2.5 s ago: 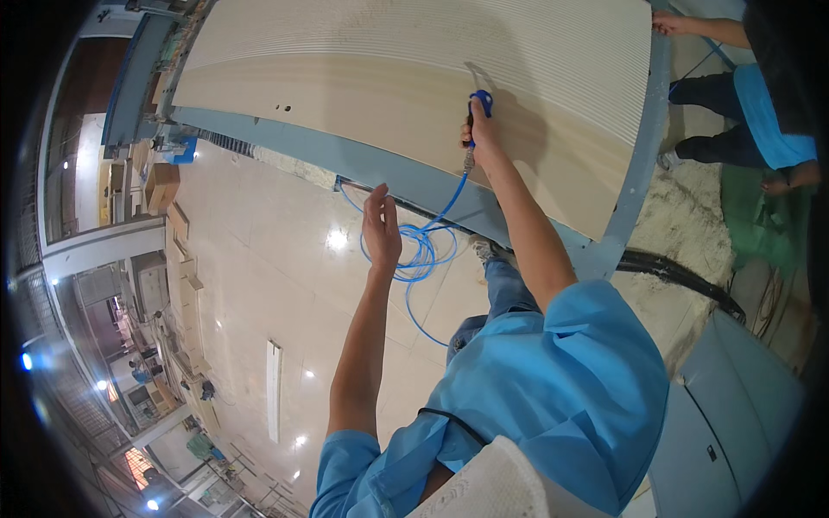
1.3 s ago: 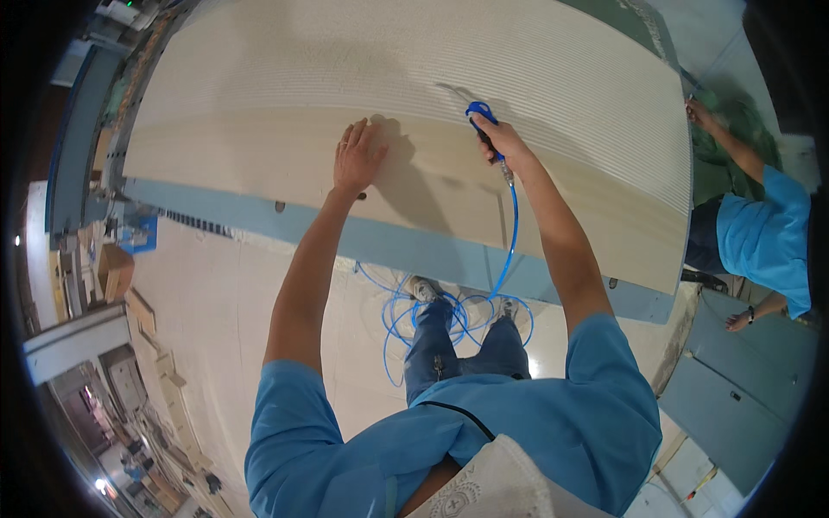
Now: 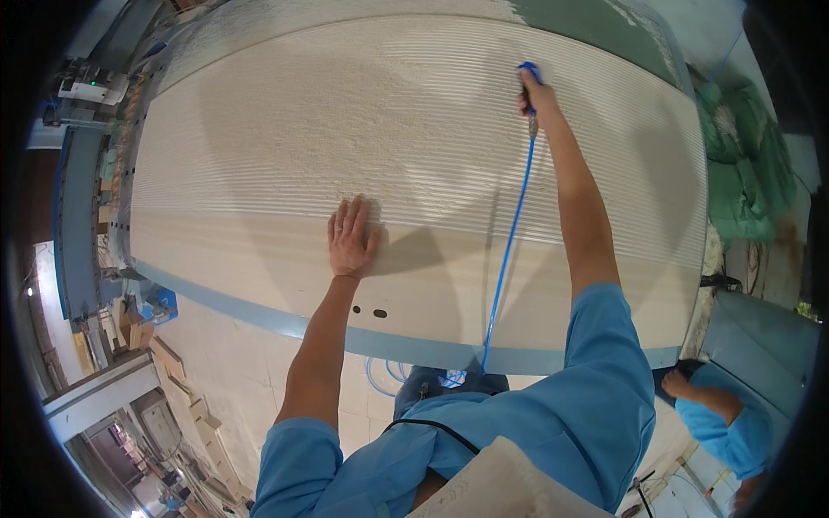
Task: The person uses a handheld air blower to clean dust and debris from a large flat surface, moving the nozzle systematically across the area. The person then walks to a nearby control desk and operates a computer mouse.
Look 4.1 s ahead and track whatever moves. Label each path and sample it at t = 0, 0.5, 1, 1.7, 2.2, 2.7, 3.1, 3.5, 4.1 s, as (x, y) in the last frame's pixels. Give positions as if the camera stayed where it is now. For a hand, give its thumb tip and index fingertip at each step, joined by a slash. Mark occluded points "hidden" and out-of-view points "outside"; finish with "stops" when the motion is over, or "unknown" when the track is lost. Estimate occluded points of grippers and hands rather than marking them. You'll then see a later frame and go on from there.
blue air blow gun with hose: (528, 78) (488, 86) (464, 263) (388, 240) (387, 188) (375, 157) (497, 84) (438, 68) (387, 51)
left hand: (375, 229)/(366, 201) (382, 227)/(371, 199) (376, 222)/(368, 198) (280, 256)/(269, 234) (278, 222)/(269, 199) (263, 218)/(256, 196) (262, 222)/(257, 201) stops
right hand: (522, 68)/(520, 87) (477, 77)/(491, 100) (460, 266)/(479, 284) (386, 240)/(404, 258) (378, 185)/(391, 208) (364, 162)/(384, 185) (494, 70)/(479, 86) (433, 56)/(428, 75) (382, 41)/(381, 60)

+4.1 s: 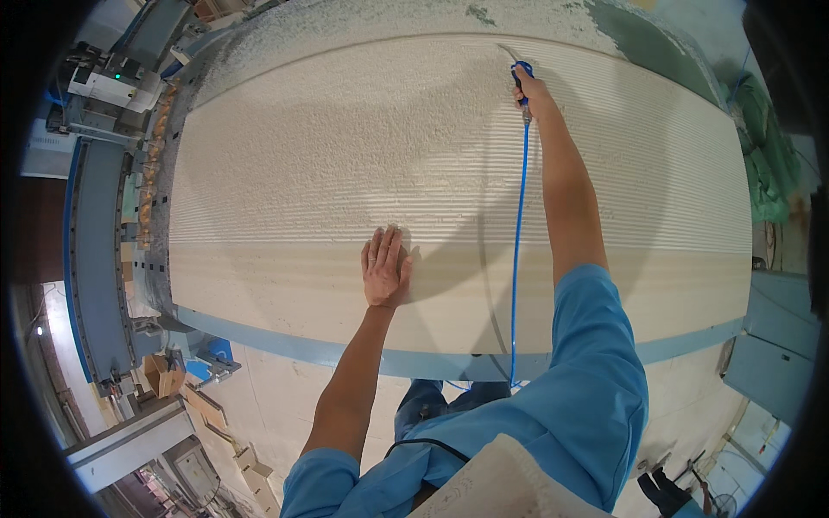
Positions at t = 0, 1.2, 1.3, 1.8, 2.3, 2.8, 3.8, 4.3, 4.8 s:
blue air blow gun with hose: (522, 74) (417, 292) (369, 313) (453, 236) (497, 185) (491, 133) (404, 98) (369, 210) (344, 185)
left hand: (408, 257)/(399, 231) (276, 290)/(265, 273) (263, 293)/(250, 279) (297, 261)/(284, 241) (311, 245)/(297, 226) (314, 256)/(310, 230) (319, 258)/(313, 233) (314, 253)/(307, 229) (236, 252)/(227, 235)
right hand: (516, 63)/(516, 82) (412, 292)/(426, 313) (363, 320)/(385, 333) (448, 227)/(443, 251) (491, 174)/(483, 200) (484, 124)/(486, 152) (396, 94)/(407, 114) (363, 211)/(382, 231) (337, 178)/(347, 201)

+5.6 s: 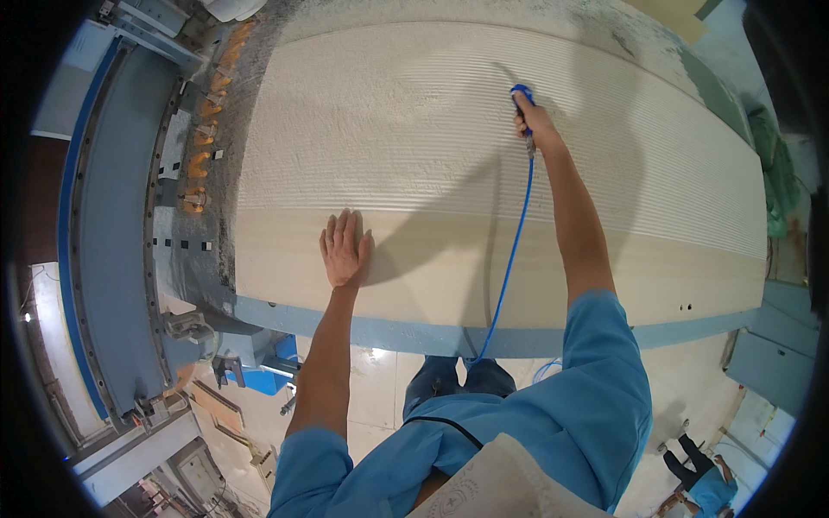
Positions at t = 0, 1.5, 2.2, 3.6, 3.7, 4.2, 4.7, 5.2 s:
blue air blow gun with hose: (522, 97) (487, 160) (420, 99) (424, 127) (444, 151) (454, 175) (361, 133) (323, 127)
left hand: (367, 236)/(353, 214) (374, 230)/(358, 208) (329, 220)/(316, 199) (334, 224)/(320, 203) (331, 221)/(316, 199) (331, 216)/(315, 196) (320, 215)/(299, 199) (324, 215)/(304, 200)
right hand: (516, 91)/(518, 114) (481, 164)/(498, 187) (411, 94)/(421, 114) (418, 126)/(448, 137) (443, 153)/(469, 163) (454, 176)/(473, 195) (352, 134)/(368, 149) (315, 126)/(331, 140)

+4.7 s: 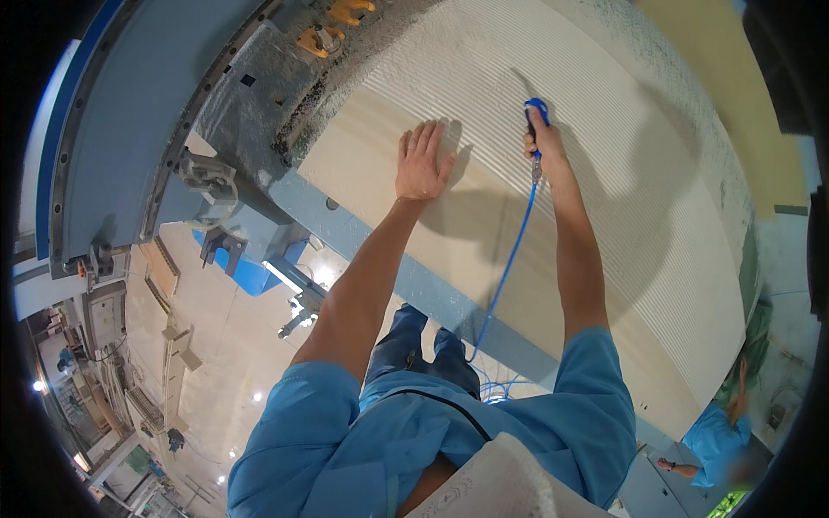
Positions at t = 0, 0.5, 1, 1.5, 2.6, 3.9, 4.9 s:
blue air blow gun with hose: (536, 114) (504, 78) (386, 131) (405, 86) (419, 14) (483, 75) (642, 304)
left hand: (453, 154)/(440, 123) (457, 157)/(444, 127) (464, 161)/(453, 139) (468, 160)/(457, 137) (468, 161)/(460, 139) (465, 160)/(456, 136) (565, 239)/(575, 213)
right hand: (529, 108)/(530, 131) (498, 72)/(501, 95) (403, 144)/(408, 123) (388, 94)/(386, 84) (430, 24)/(434, 10) (489, 82)/(494, 71) (644, 313)/(634, 303)

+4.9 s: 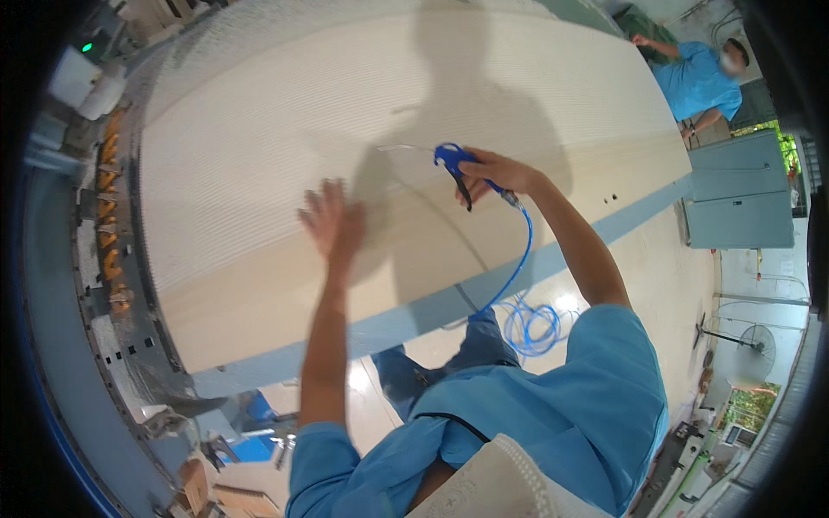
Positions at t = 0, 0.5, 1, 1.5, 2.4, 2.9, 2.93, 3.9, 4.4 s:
blue air blow gun with hose: (455, 161) (610, 153) (626, 152) (636, 138) (653, 150) (668, 149) (671, 148) (680, 145) (678, 135)
left hand: (353, 205)/(334, 182) (325, 207)/(304, 191) (446, 140)/(414, 134) (557, 105)/(549, 89) (583, 115)/(569, 96) (636, 117)/(628, 102) (640, 118)/(633, 103) (641, 96)/(635, 83) (575, 55)/(556, 44)
right hand: (461, 165)/(453, 167) (609, 162)/(606, 160) (629, 152)/(625, 156) (638, 138)/(632, 142) (655, 151)/(653, 156) (671, 151)/(668, 153) (674, 150)/(671, 152) (681, 146)/(678, 149) (680, 136)/(676, 139)

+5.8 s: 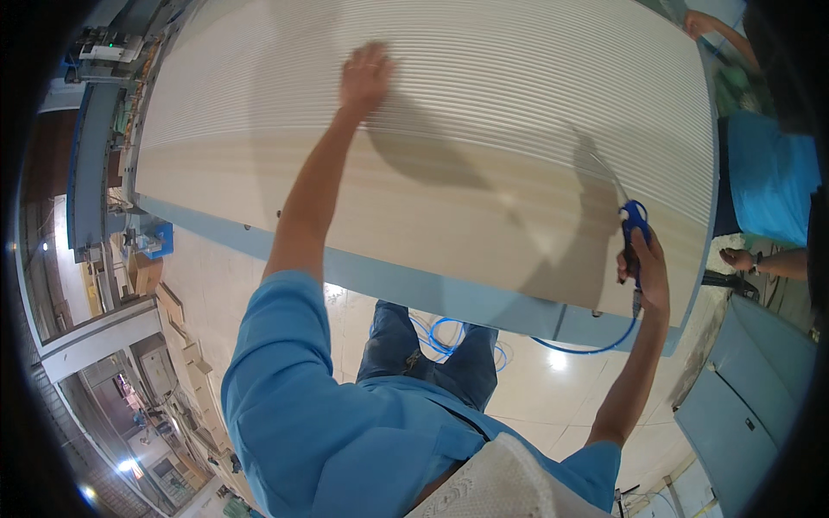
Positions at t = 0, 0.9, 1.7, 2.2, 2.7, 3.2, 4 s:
blue air blow gun with hose: (633, 224) (570, 173) (638, 222) (680, 160) (677, 157) (672, 150) (624, 223)
left hand: (392, 66)/(384, 47) (380, 11)/outside (628, 71)/(627, 44) outside (649, 46)/(645, 22) outside (424, 68)/(418, 44)
right hand: (637, 226)/(626, 231) (569, 168)/(565, 185) (641, 219)/(627, 224) (682, 161)/(673, 172) (679, 157)/(665, 168) (672, 148)/(660, 161) (628, 223)/(620, 232)

